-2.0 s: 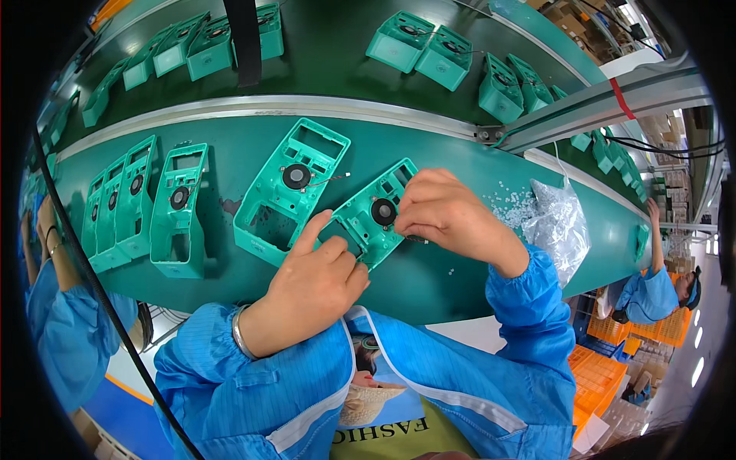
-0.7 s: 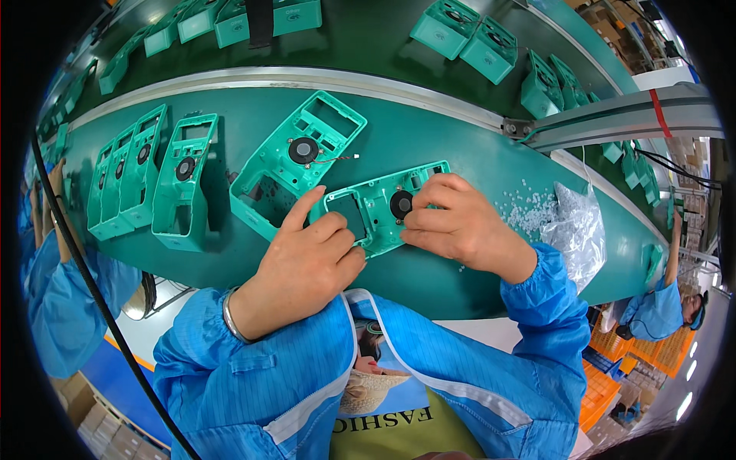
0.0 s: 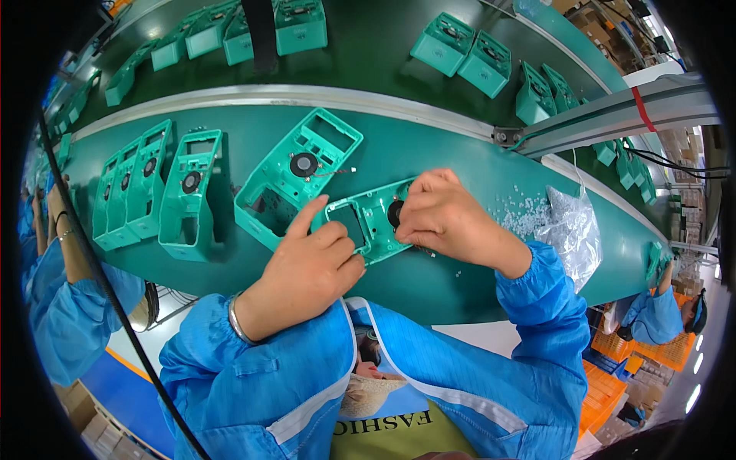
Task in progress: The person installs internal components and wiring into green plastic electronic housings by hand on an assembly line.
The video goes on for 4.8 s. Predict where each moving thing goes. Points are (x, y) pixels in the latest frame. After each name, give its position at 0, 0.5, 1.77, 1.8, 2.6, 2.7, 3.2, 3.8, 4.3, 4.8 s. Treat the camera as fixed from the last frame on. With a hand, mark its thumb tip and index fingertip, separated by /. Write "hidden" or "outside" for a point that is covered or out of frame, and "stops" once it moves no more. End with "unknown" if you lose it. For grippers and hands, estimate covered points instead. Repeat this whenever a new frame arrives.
green plastic housing with fan: (381, 219) (390, 52) (409, 29) stops
green plastic housing with fan: (299, 177) (299, 177) (299, 177) (299, 177) (321, 188) (319, 189) (312, 190) (317, 184) (323, 186) (327, 185)
left hand: (348, 273)/(350, 265) (397, 106)/(374, 92) (276, 228)/(278, 198) (275, 234)/(275, 204) (338, 264)/(334, 245) (341, 264)/(335, 245) (343, 267)/(337, 246) (325, 256)/(323, 239) (334, 256)/(332, 242) (326, 253)/(318, 238)
right hand: (405, 243)/(404, 237) (507, 199)/(513, 188) (510, 200)/(511, 196) (510, 200)/(510, 196) (343, 150)/(342, 146) (336, 150)/(335, 145) (336, 165)/(330, 154) (327, 174)/(317, 161) (347, 177)/(329, 158) (523, 211)/(527, 206)

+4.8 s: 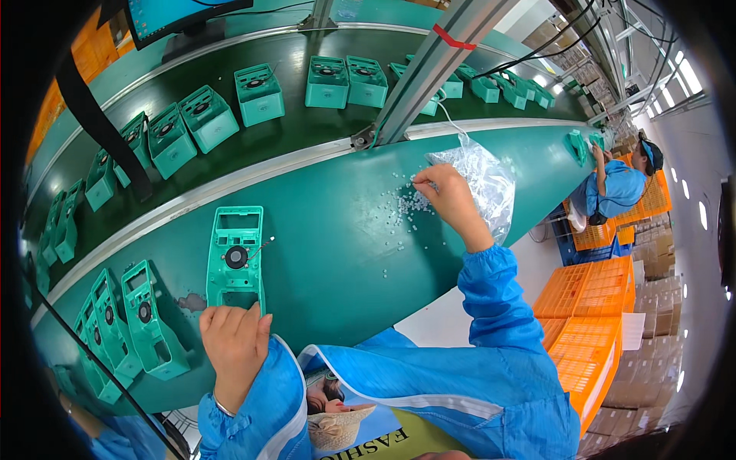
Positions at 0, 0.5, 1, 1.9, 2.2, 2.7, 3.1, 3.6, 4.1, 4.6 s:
green plastic housing with fan: (236, 262) (236, 261) (236, 261) (236, 260) (235, 261) (228, 264) (225, 272) (216, 281) stops
left hand: (269, 316)/(257, 308) (267, 317)/(254, 307) (267, 317)/(255, 307) (266, 317)/(255, 307) (270, 318)/(257, 308) (268, 319)/(255, 308) (267, 326)/(258, 313) (262, 335)/(253, 323) stops
right hand: (417, 187)/(418, 180) (408, 181)/(410, 179) (414, 184)/(414, 179) (415, 184)/(415, 182) (416, 186)/(415, 183) (417, 182)/(418, 181) (309, 231)/(304, 226) (274, 276)/(268, 273) stops

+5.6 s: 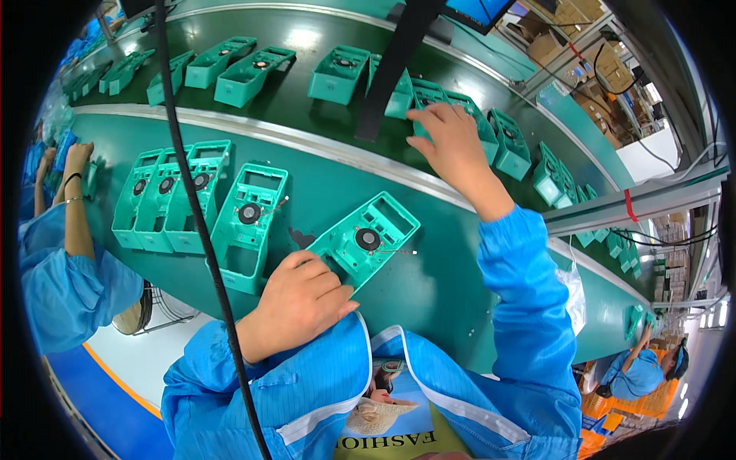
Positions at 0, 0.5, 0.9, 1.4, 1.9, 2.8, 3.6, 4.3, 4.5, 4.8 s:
green plastic housing with fan: (362, 244) (264, 181) (339, 74) (352, 70) (389, 91) stops
green plastic housing with fan: (339, 75) (348, 68) (393, 224) (384, 251) (391, 249) (391, 249) (390, 250) (370, 252) stops
green plastic housing with fan: (391, 87) (384, 75) (456, 231) (434, 260) (434, 270) stops
left hand: (347, 310)/(347, 295) (278, 258)/(260, 240) (343, 90)/(326, 88) (351, 85)/(346, 69) (355, 327)/(381, 302) (363, 325)/(377, 309) (372, 323)/(378, 293) (368, 324)/(355, 310) (371, 322)/(356, 311) (374, 323)/(359, 313)
right hand: (409, 146)/(408, 126) (358, 108)/(368, 84) (410, 294)/(421, 263) (378, 318)/(390, 295) (515, 262)/(519, 261) (523, 258)/(526, 255) (529, 257)/(531, 253) (370, 219)/(369, 216) (369, 219)/(369, 216) (371, 230)/(368, 224)

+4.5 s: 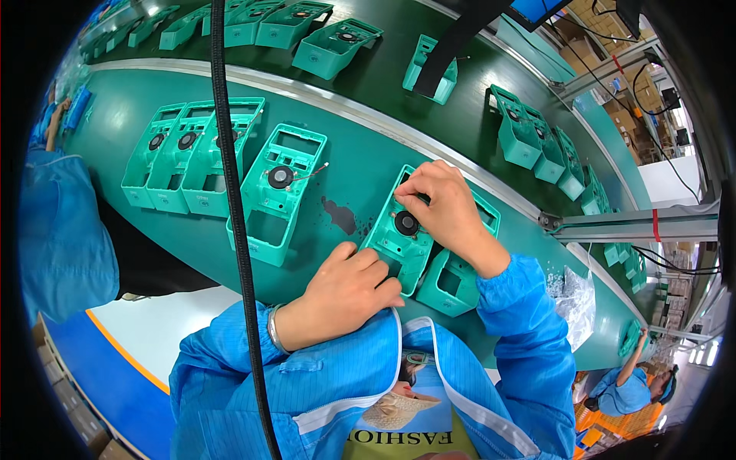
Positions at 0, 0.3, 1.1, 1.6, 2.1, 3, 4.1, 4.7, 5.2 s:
green plastic housing with fan: (430, 69) (430, 69) (430, 69) (430, 69) (430, 69) (430, 69) (430, 69) (430, 69) (518, 113)
green plastic housing with fan: (401, 231) (401, 237) (408, 227) (407, 223) (403, 223) (378, 213) (382, 216) (439, 188) (481, 108)
left hand: (395, 305)/(381, 293) (397, 306)/(384, 295) (372, 292)/(361, 273) (369, 289)/(361, 270) (388, 302)/(384, 267) (354, 273)/(358, 265) (358, 270)/(360, 264) (364, 260)/(367, 226) (475, 145)/(453, 118)
right hand: (402, 198)/(403, 195) (403, 210)/(401, 203) (548, 264)/(551, 260) (546, 264)/(548, 262) (549, 255)/(550, 254) (406, 237)/(406, 232) (405, 235)/(406, 230) (501, 229)/(503, 212) (494, 147)/(510, 134)

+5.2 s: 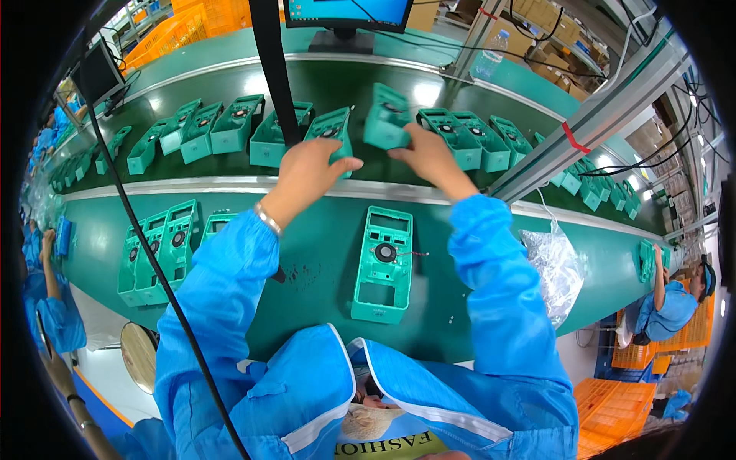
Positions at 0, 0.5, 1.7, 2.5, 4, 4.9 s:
green plastic housing with fan: (389, 116) (449, 255) (412, 140) (403, 132) stops
green plastic housing with fan: (384, 263) (384, 263) (318, 266) (310, 264) (320, 268) (326, 274)
left hand: (360, 165)/(336, 151) (389, 180)/(380, 158) (312, 332)/(313, 314) (328, 333)/(316, 309) (327, 333)/(322, 321) (325, 334)/(325, 328)
right hand: (392, 155)/(403, 136) (458, 317)/(468, 293) (436, 170)/(437, 143) (469, 261)/(471, 257) (476, 260)/(477, 257) (329, 243)/(325, 239)

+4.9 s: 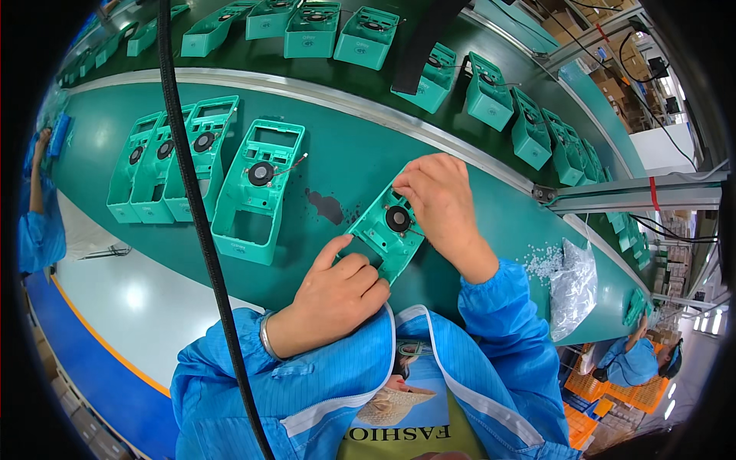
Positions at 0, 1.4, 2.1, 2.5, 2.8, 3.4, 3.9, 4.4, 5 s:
green plastic housing with fan: (391, 227) (379, 218) (388, 222) (384, 225) (380, 223) (382, 222) (392, 222) (383, 224) (378, 222)
left hand: (375, 295)/(378, 289) (361, 287)/(357, 278) (367, 291)/(369, 283) (352, 287)/(354, 279) (349, 280)/(345, 276) (346, 278)/(342, 274) (357, 279)/(351, 275) (343, 275)/(344, 272) (338, 283)/(338, 278)
right hand: (401, 193)/(401, 187) (521, 244)/(523, 245) (521, 246)/(524, 245) (421, 249)/(421, 240) (409, 250)/(409, 246) (417, 251)/(408, 240) (423, 252)/(408, 246) (415, 242)/(408, 230) (429, 132)/(428, 115)

